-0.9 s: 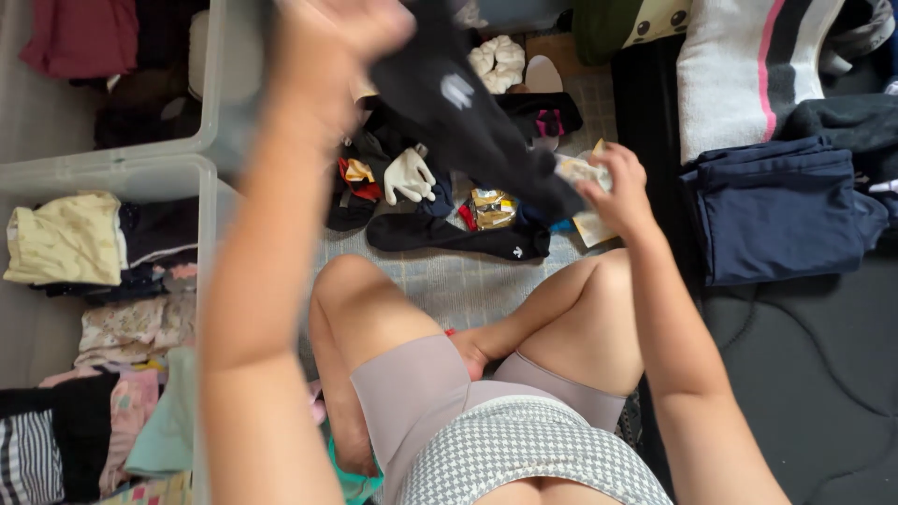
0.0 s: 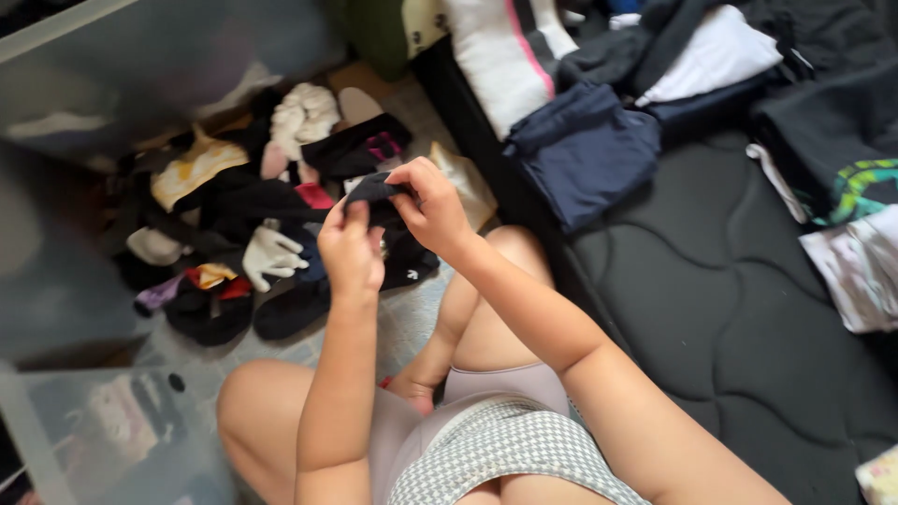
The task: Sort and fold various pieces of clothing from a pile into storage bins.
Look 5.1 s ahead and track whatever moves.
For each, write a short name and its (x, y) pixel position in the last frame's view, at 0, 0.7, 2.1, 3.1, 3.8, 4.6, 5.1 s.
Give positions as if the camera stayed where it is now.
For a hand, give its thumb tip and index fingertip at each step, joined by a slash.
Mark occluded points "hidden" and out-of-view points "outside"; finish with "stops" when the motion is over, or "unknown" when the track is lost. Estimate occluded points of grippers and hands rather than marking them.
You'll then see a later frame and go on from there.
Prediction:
black sock with white logo: (370, 192) (394, 206) (537, 102) hidden hidden hidden hidden
black sock with white logo: hidden (427, 204) (760, 6) hidden hidden hidden hidden
long black sock with small emblem: hidden hidden hidden hidden hidden (364, 205) (391, 222)
left hand: (358, 203)/(360, 193) (385, 207)/(373, 186) (533, 82)/(532, 54) (671, 305)/(656, 276) (275, 242)/(254, 225) (250, 236)/(267, 245) (306, 214)/(300, 214)
right hand: (391, 195)/(394, 185) (436, 205)/(424, 195) outside (661, 222)/(700, 183) (311, 239)/(293, 189) (454, 164)/(454, 159) (395, 225)/(388, 214)

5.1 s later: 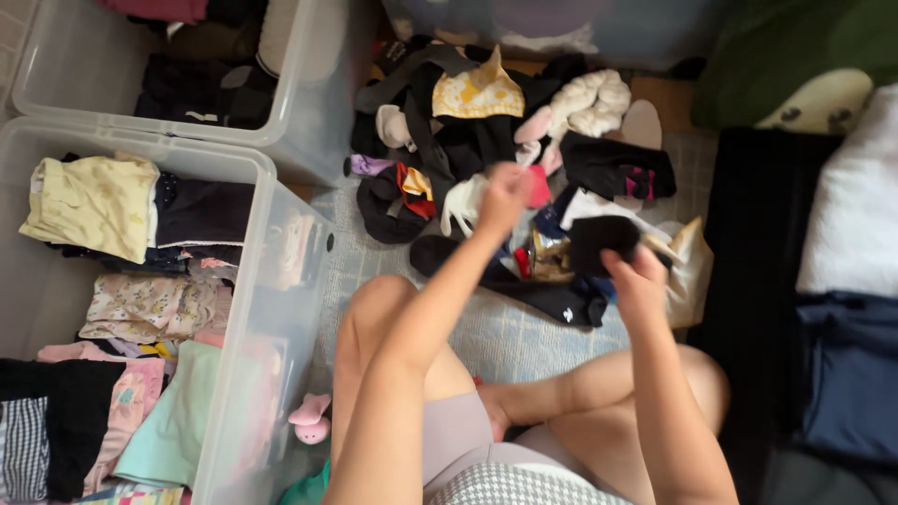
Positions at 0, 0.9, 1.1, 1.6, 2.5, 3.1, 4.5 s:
long black sock with small emblem: (603, 245) (683, 215) (665, 215) (677, 221) (666, 243) (533, 271) (90, 4)
black sock with small emblem: hidden hidden (538, 148) (555, 217) (585, 160) (516, 270) (79, 1)
yellow and white patterned cloth: (477, 91) (578, 144) (591, 122) stops
left hand: (530, 178)/(521, 172) (537, 150)/(541, 128) (543, 170)/(550, 161) (563, 284)/(580, 271) (585, 197)/(592, 176) (512, 263)/(531, 263) outside
right hand: (606, 253)/(607, 236) (704, 225)/(694, 208) (675, 227)/(669, 208) (696, 232)/(706, 209) (672, 260)/(681, 237) (568, 277)/(568, 251) (445, 222)/(442, 216)

